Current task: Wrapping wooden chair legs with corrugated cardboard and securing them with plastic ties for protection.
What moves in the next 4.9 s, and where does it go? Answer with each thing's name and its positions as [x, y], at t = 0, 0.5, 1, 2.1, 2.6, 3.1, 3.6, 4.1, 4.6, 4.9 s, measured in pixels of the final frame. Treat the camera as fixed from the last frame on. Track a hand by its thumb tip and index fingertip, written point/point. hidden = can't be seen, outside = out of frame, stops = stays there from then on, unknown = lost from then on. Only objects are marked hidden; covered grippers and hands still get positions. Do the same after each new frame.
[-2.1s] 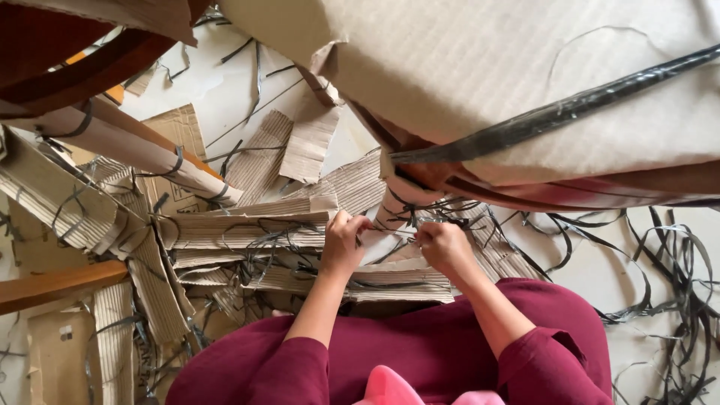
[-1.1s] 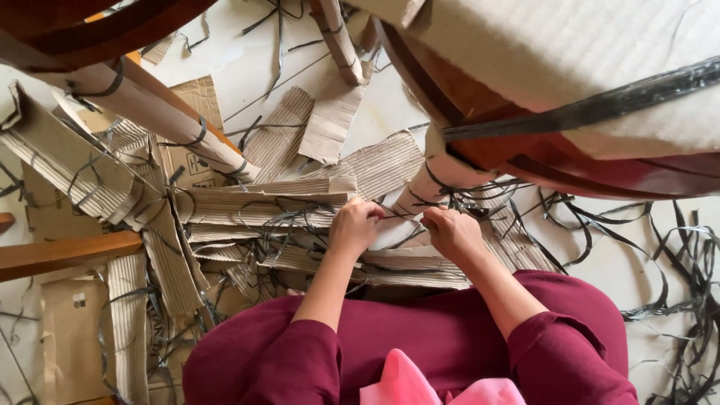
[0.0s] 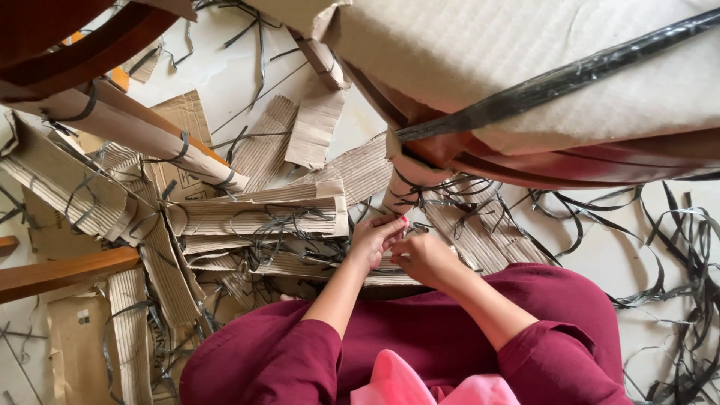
black plastic tie: [403, 231] [404, 227] [402, 225] [404, 222] [404, 220] [410, 219] [408, 220] [409, 221] [425, 205] [425, 205]
left hand: [408, 219]/[398, 218] [403, 224]/[396, 216] [400, 229]/[396, 216] [402, 223]/[395, 225] [402, 226]/[393, 230] [403, 228]/[401, 221] [392, 219]/[389, 217] [390, 223]/[386, 219] [420, 231]/[376, 177] [454, 250]/[402, 203]
right hand: [396, 261]/[395, 260] [403, 234]/[405, 221] [405, 228]/[406, 224] [404, 223]/[406, 218] [404, 220]/[414, 210] [406, 226]/[412, 212] [424, 224]/[424, 206] [427, 212]/[427, 201] [439, 245]/[442, 221] [481, 204]/[486, 202]

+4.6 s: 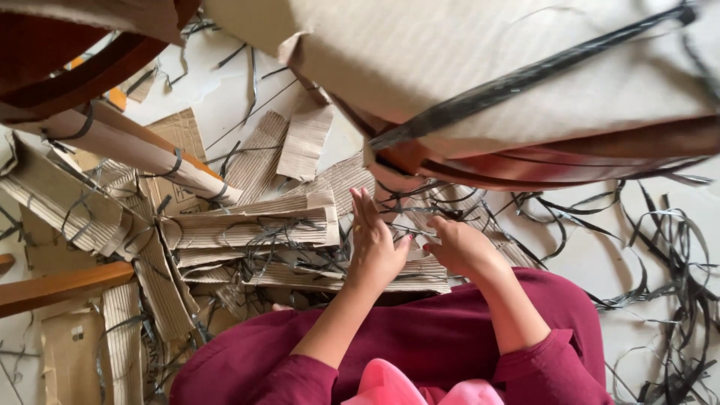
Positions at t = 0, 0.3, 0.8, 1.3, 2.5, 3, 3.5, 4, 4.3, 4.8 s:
wooden chair with cardboard-covered seat: [489, 79] [489, 79] [489, 79] [408, 20] outside outside outside [475, 12] [438, 55] [450, 58]
left hand: [409, 237]/[364, 185] [442, 255]/[388, 210] [413, 225]/[347, 207] [379, 199]/[363, 187] [359, 105]/[344, 90] [351, 194]/[348, 153] [371, 292]/[379, 258] [374, 295]/[376, 258] [384, 298]/[390, 280] [381, 292]/[380, 278]
right hand: [430, 250]/[433, 227] [468, 210]/[474, 208] [516, 172]/[587, 137] [535, 157]/[554, 140] [497, 168]/[540, 182] [475, 212]/[484, 197] [461, 206]/[467, 196] [399, 214]/[406, 206] [381, 216]/[394, 229] [401, 262]/[415, 258]

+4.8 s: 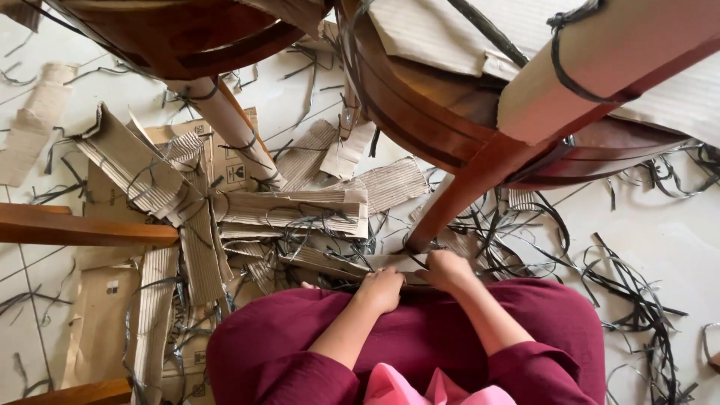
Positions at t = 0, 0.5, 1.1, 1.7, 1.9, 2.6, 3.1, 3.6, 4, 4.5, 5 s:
corrugated cardboard strip: [354, 268] [354, 268] [335, 260] [319, 233] [313, 241] [372, 240] [416, 241] [431, 204] [424, 213] [423, 209] [442, 212]
left hand: [398, 295]/[397, 284] [372, 252]/[372, 240] [365, 260]/[359, 238] [400, 268]/[390, 239] [391, 279]/[387, 263] [369, 252]/[363, 230] [383, 234]/[377, 204] [389, 289]/[394, 256] [388, 294]/[385, 280] [409, 289]/[398, 252] [408, 294]/[405, 255]
right hand: [418, 273]/[429, 272] [411, 282]/[402, 284] [414, 267]/[413, 258] [399, 246]/[383, 224] [388, 262]/[375, 246] [427, 246]/[409, 235] [429, 253]/[418, 243] [449, 233]/[443, 231] [436, 236]/[438, 236] [435, 229]/[441, 237] [451, 224]/[451, 220]

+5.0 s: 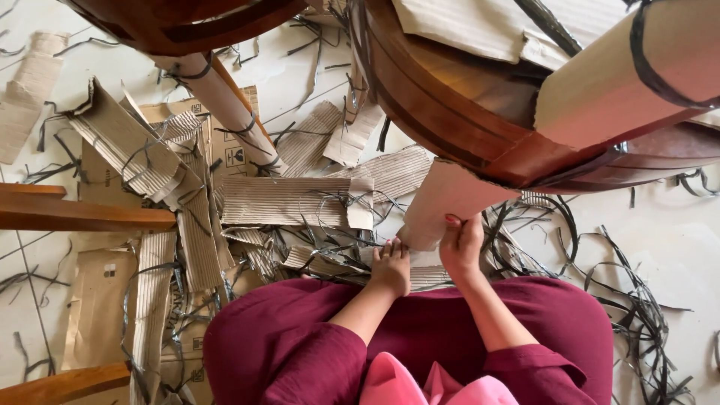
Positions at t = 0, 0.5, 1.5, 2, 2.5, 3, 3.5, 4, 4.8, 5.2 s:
corrugated cardboard strip: [448, 202] [442, 190] [435, 198] [430, 201] stops
black plastic tie: hidden hidden hidden hidden [368, 215] [393, 234] [420, 249] [442, 237] [473, 198] [390, 185]
left hand: [405, 284]/[404, 245] [422, 290]/[443, 258] [393, 297]/[396, 280] [377, 271]/[373, 253] [375, 233]/[362, 208] [380, 251]/[386, 239] [416, 292]/[432, 247] [400, 240]/[407, 243] [384, 184]/[361, 155] [376, 193]/[378, 189]
right hand: [454, 214]/[455, 211] [442, 212]/[453, 201] [434, 216]/[445, 222] [423, 256]/[444, 265] [407, 284]/[412, 274] [394, 257]/[394, 250] [431, 270]/[421, 267] [481, 241]/[475, 226] [477, 194]/[474, 201] [475, 194]/[474, 203]

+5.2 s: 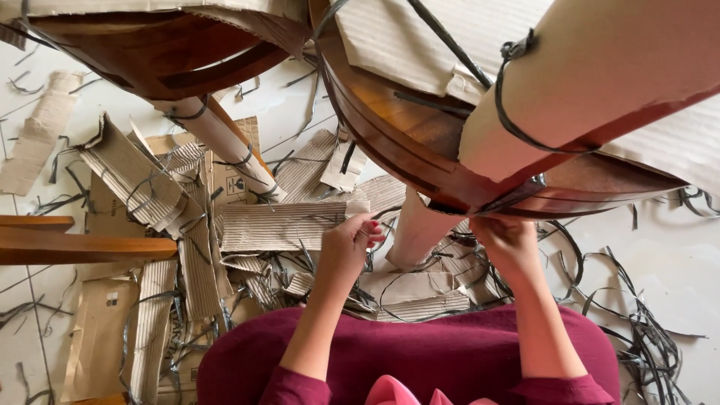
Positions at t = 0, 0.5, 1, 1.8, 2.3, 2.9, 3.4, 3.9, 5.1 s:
corrugated cardboard strip: [420, 231] [420, 231] [430, 231] [436, 219] stops
black plastic tie: [387, 211] [412, 221] [409, 228] [426, 244] [428, 221] [440, 243] [442, 234] [437, 235] [426, 233]
left hand: [374, 220]/[376, 215] [401, 253]/[410, 261] [408, 267]/[414, 280] [430, 274]/[424, 279] [428, 251]/[440, 236] [445, 265]/[453, 242] [440, 230]/[450, 223] [424, 228]/[424, 209] [376, 248]/[380, 246]
right hand: [471, 219]/[470, 228] [472, 259]/[463, 241] [454, 235]/[497, 235] [430, 243]/[419, 210] [446, 262]/[438, 245] [417, 276]/[422, 256] [463, 239]/[453, 244] [447, 236]/[450, 241] [452, 248]/[453, 252]

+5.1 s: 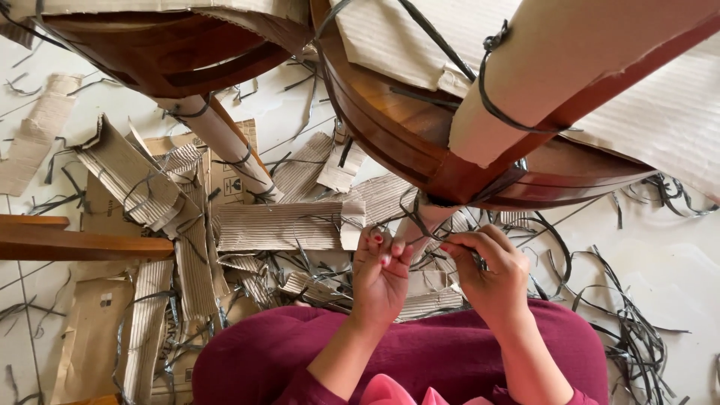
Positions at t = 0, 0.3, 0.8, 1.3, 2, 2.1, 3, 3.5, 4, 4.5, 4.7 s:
left hand: [374, 240]/[378, 238] [410, 296]/[416, 314] [351, 240]/[363, 234] [426, 240]/[427, 233] [433, 226]/[428, 223] [434, 226]/[431, 225] [423, 224]/[416, 236] [424, 222]/[419, 235] [422, 220]/[430, 220] [368, 223]/[382, 203] [388, 256]/[396, 288]
right hand: [449, 238]/[450, 243] [444, 259]/[446, 253] [453, 240]/[452, 245] [453, 240]/[454, 247] [442, 239]/[458, 247] [448, 237]/[462, 245] [458, 231]/[471, 233] [439, 239]/[438, 231] [444, 240]/[441, 245] [460, 247]/[452, 255] [465, 254]/[458, 236]

